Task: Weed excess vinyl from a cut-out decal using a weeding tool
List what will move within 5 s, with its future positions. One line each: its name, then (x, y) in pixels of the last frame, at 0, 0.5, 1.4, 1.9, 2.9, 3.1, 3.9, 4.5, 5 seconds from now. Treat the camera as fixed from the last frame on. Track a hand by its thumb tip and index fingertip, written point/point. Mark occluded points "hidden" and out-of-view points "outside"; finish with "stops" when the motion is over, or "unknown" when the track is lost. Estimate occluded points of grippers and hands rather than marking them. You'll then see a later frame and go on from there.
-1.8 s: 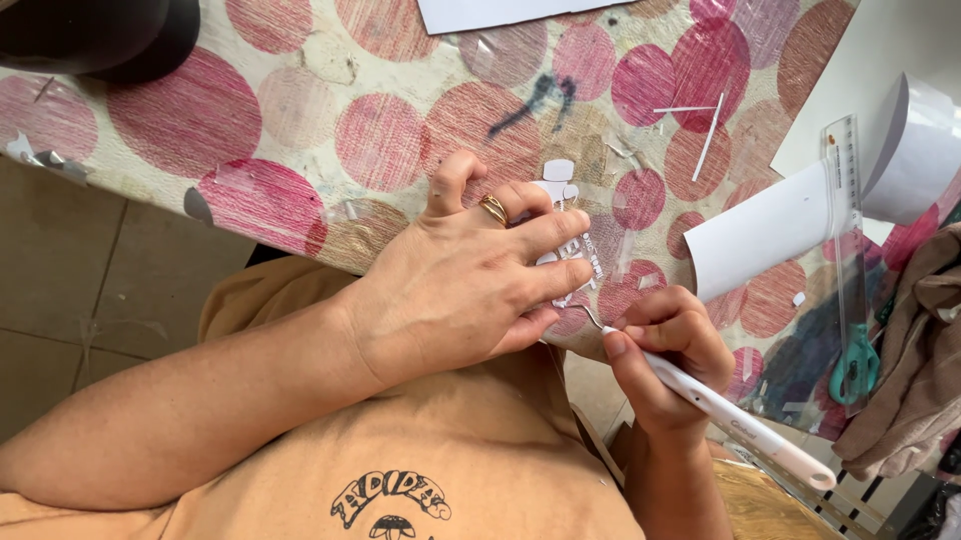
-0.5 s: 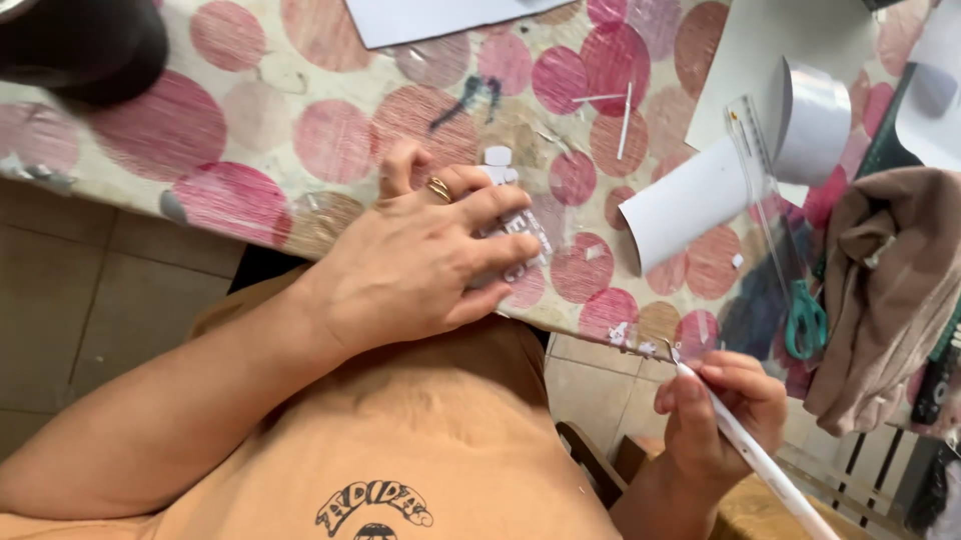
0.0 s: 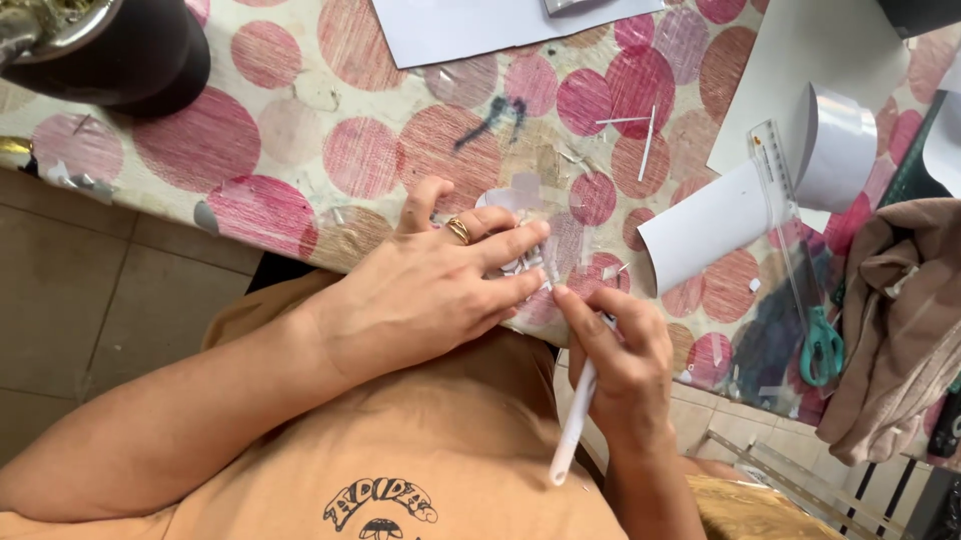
white hooked weeding tool: (586, 384) (579, 374) (569, 377) (559, 396) (641, 417) (656, 393) (644, 361) (639, 356) (640, 354)
white vinyl decal on clear backing: (515, 243) (495, 234) (497, 261) (499, 240) (486, 251) (486, 245) (489, 242) (487, 248) (489, 253)
left hand: (519, 305)/(533, 277) (486, 305)/(494, 282) (479, 321)/(493, 293) (487, 283)/(506, 220) (441, 293)/(489, 248) (437, 293)/(475, 255) (450, 283)/(475, 264) (451, 265)/(480, 244) (455, 263)/(482, 249)
right hand: (569, 309)/(563, 291) (563, 298)/(561, 278) (550, 297)/(546, 278) (549, 309)/(540, 295) (593, 329)/(621, 336) (582, 313)/(603, 324) (563, 301)/(590, 308) stops

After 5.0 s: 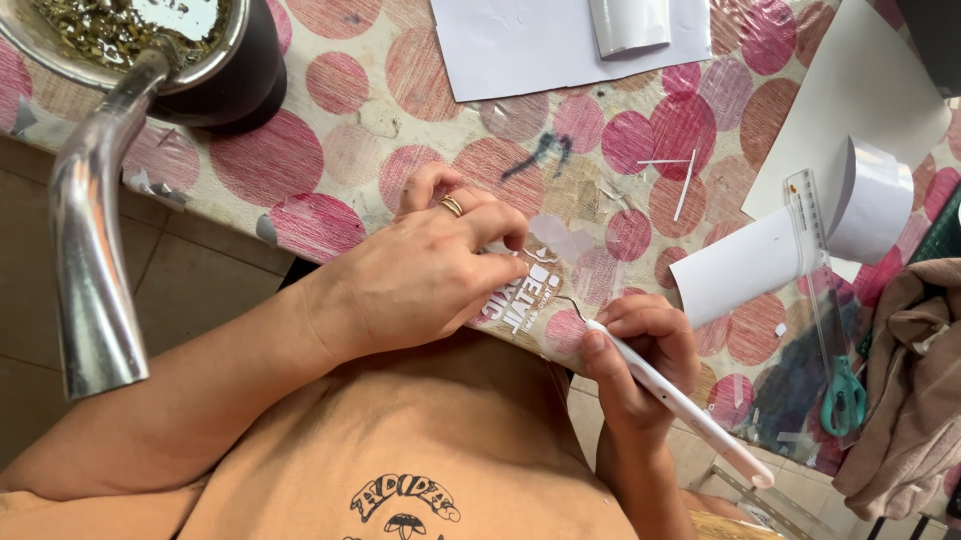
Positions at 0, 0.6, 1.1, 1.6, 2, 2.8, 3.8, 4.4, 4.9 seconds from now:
white hooked weeding tool: (670, 393) (748, 251) (698, 243) (694, 245) (694, 245) (701, 246) (586, 297) (579, 305) (753, 501)
left hand: (493, 287)/(520, 276) (503, 291)/(547, 262) (504, 282)/(540, 251) (502, 279)/(562, 239) (493, 277)/(524, 222) (494, 277)/(524, 221) (494, 274)/(516, 219) (488, 279)/(517, 223) (477, 282)/(499, 233)
right hand: (595, 331)/(619, 336) (640, 223)/(655, 226) (600, 223)/(622, 223) (599, 224)/(620, 223) (602, 226)/(620, 228) (604, 227)/(625, 228) (559, 229)/(558, 211) (561, 242)/(568, 231) (717, 443)/(729, 428)

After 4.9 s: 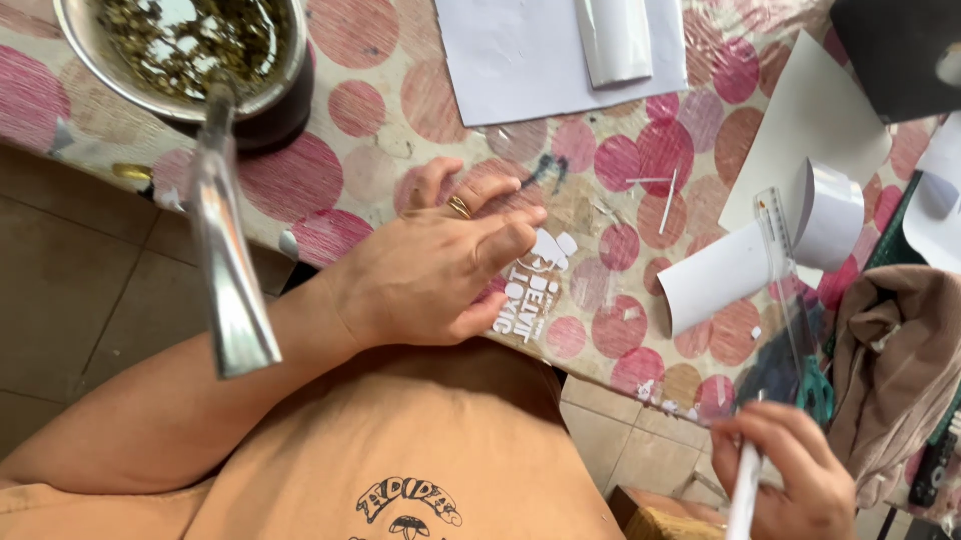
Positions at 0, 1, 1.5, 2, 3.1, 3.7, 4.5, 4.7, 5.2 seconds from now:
white hooked weeding tool: (745, 489) (701, 403) (689, 407) (699, 390) (682, 360) (682, 375) (673, 384) (685, 378) (675, 380)
left hand: (491, 292)/(514, 247) (515, 331)/(539, 244) (536, 312)/(544, 229) (551, 332)/(562, 262) (544, 332)/(571, 241) (543, 327)/(558, 273) stops
right hand: (710, 438)/(720, 423) (630, 348)/(625, 345) (620, 339)/(615, 347) (627, 336)/(624, 338) (600, 307)/(622, 319) (599, 321)/(622, 337) (589, 326)/(616, 340) stops

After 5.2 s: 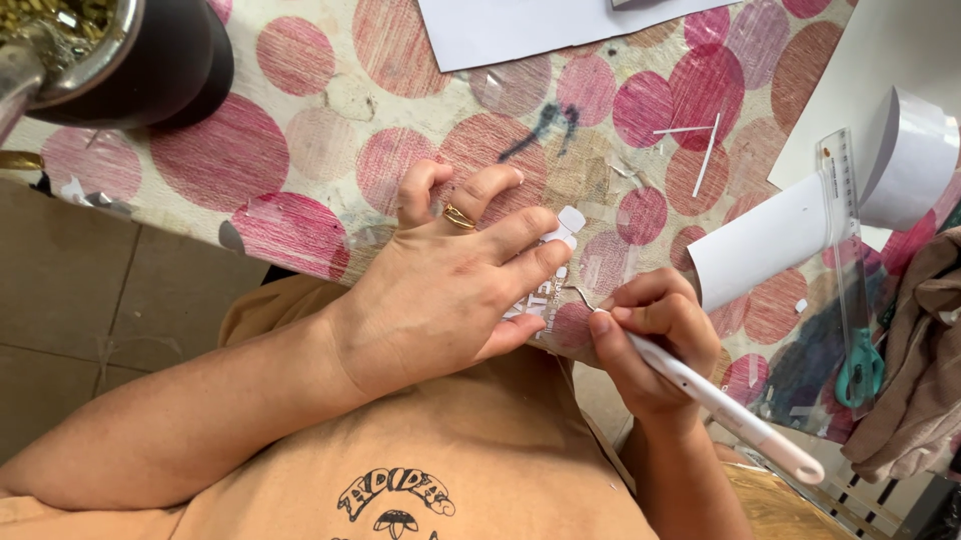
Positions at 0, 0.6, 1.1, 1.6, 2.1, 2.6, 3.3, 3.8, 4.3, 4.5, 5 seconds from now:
white hooked weeding tool: (697, 386) (696, 382) (694, 387) (695, 394) (696, 396) (691, 398) (750, 416) (703, 403) (689, 409) (687, 409) (676, 419)
right hand: (597, 314)/(631, 332) (598, 313)/(631, 330) (596, 317)/(627, 332) (599, 320)/(628, 335) (597, 321)/(624, 336) (595, 318)/(626, 335) (679, 333)/(710, 345) (600, 333)/(630, 346) (589, 338)/(625, 355) (587, 338)/(624, 355) (582, 348)/(616, 362)

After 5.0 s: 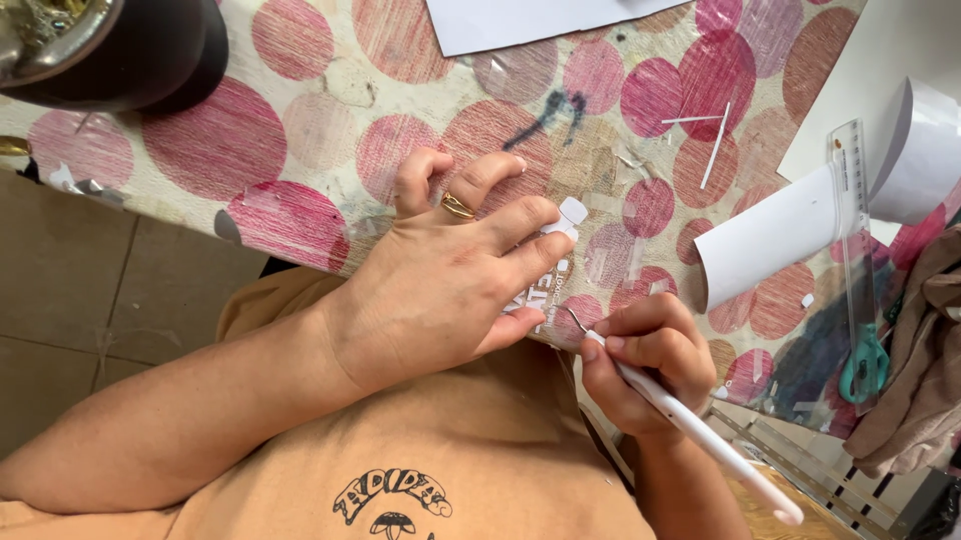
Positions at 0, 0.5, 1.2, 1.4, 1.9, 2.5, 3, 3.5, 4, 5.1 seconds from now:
white hooked weeding tool: (682, 415) (691, 410) (674, 421) (676, 426) (612, 441) (607, 439) (607, 439) (607, 438) (612, 438) (617, 433)
right hand: (586, 343)/(621, 358) (592, 338)/(627, 353) (584, 347)/(613, 360) (588, 352)/(616, 365) (565, 362)/(585, 383) (562, 362)/(582, 384) (560, 362)/(583, 387) (559, 362)/(581, 379) (567, 363)/(587, 381) (568, 357)/(586, 373)

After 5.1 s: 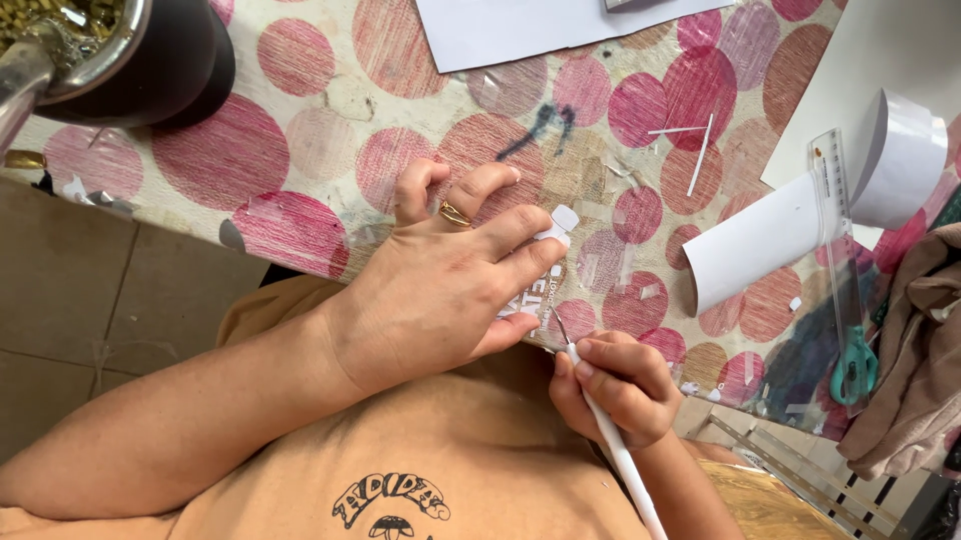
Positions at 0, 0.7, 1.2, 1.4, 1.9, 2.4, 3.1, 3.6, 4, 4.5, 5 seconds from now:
white hooked weeding tool: (611, 434) (619, 433) (767, 425) (698, 438) (670, 422) (671, 422) (748, 397) (638, 453) (743, 412) (760, 389) (644, 461)
right hand: (562, 360)/(580, 375) (584, 355)/(596, 377) (700, 332)/(714, 356) (603, 360)/(639, 367) (579, 348)/(614, 363) (579, 350)/(616, 365) (650, 327)/(670, 350) (591, 369)/(609, 386) (664, 350)/(683, 371) (670, 324)/(689, 353) (604, 389)/(624, 405)

